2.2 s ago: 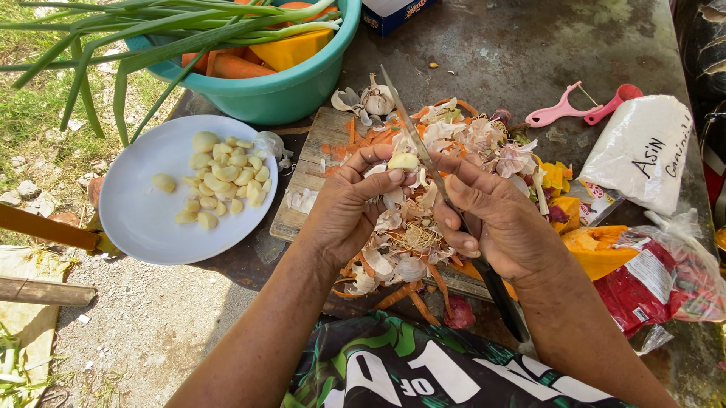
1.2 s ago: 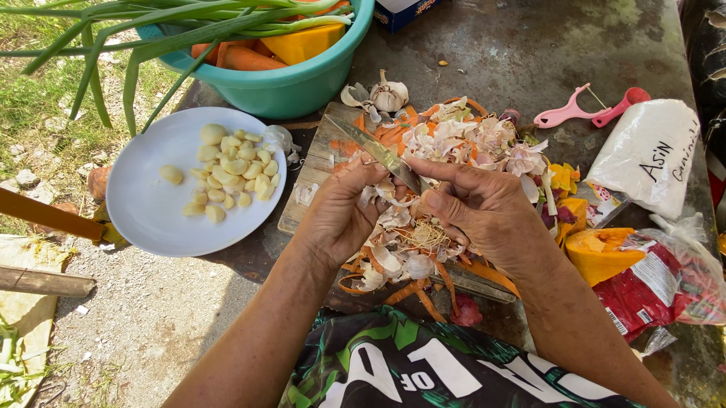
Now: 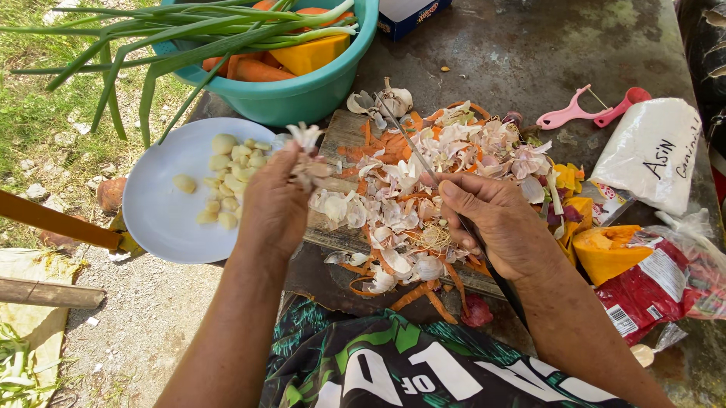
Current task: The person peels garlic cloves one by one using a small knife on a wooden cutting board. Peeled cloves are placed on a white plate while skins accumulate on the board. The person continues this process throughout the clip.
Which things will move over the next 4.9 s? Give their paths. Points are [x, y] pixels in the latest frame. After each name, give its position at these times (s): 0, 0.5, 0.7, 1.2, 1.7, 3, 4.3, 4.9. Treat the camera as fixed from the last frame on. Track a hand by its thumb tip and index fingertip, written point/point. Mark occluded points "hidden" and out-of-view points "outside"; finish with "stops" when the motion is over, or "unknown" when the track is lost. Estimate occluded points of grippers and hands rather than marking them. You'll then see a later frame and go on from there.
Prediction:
black-handled knife: [456, 209] [451, 210] [459, 209] [460, 209] [436, 198] [424, 195] [456, 203] [437, 200]
garlic clove with papery skin: [304, 141] [415, 173] [423, 173] [432, 168] [420, 169] [411, 179] [417, 180] [409, 187]
left hand: [288, 142]/[307, 142] [407, 173]/[409, 143] [407, 174]/[414, 157] [414, 176]/[417, 165] [398, 168]/[408, 160] [392, 171]/[398, 159] [404, 173]/[408, 174] [394, 170]/[403, 168]
right hand: [447, 188]/[425, 181] [438, 193]/[430, 165] [461, 181]/[443, 176] [456, 185]/[435, 177] [438, 208]/[430, 170] [421, 212]/[417, 167] [453, 184]/[433, 167] [430, 202]/[425, 175]

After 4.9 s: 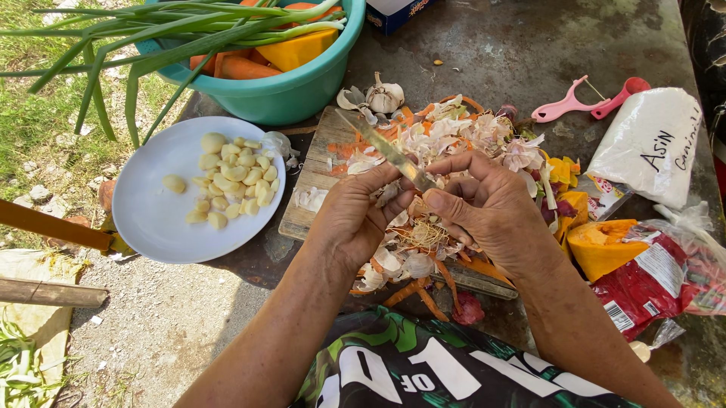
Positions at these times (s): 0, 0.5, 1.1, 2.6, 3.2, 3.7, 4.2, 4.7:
black-handled knife: [436, 193] [429, 189] [428, 187] [429, 192] [423, 191] [450, 193] [444, 199] [453, 203]
left hand: [393, 164]/[402, 162] [395, 167]/[398, 160] [398, 178]/[400, 171] [387, 167]/[397, 158] [395, 169]/[399, 162] [409, 164]/[416, 167] [400, 163]/[406, 160] [397, 163]/[403, 161]
right hand: [428, 195]/[424, 168] [430, 196]/[421, 163] [431, 198]/[424, 166] [425, 208]/[421, 154] [421, 207]/[415, 163] [454, 182]/[434, 159] [445, 198]/[429, 166] [448, 190]/[428, 174]

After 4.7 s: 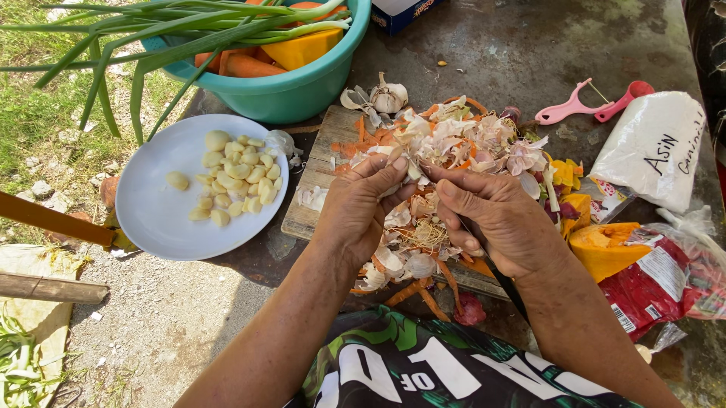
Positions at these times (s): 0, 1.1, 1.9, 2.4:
black-handled knife: [453, 202] [452, 208] [447, 216] [449, 206]
garlic clove with papery skin: [410, 168] [416, 175] [410, 191] [415, 174]
left hand: [398, 161]/[403, 159] [415, 185]/[405, 158] [407, 192]/[402, 161] [407, 177]/[395, 157]
right hand: [448, 189]/[428, 173] [456, 175]/[441, 186] [450, 183]/[434, 190] [456, 174]/[442, 188]

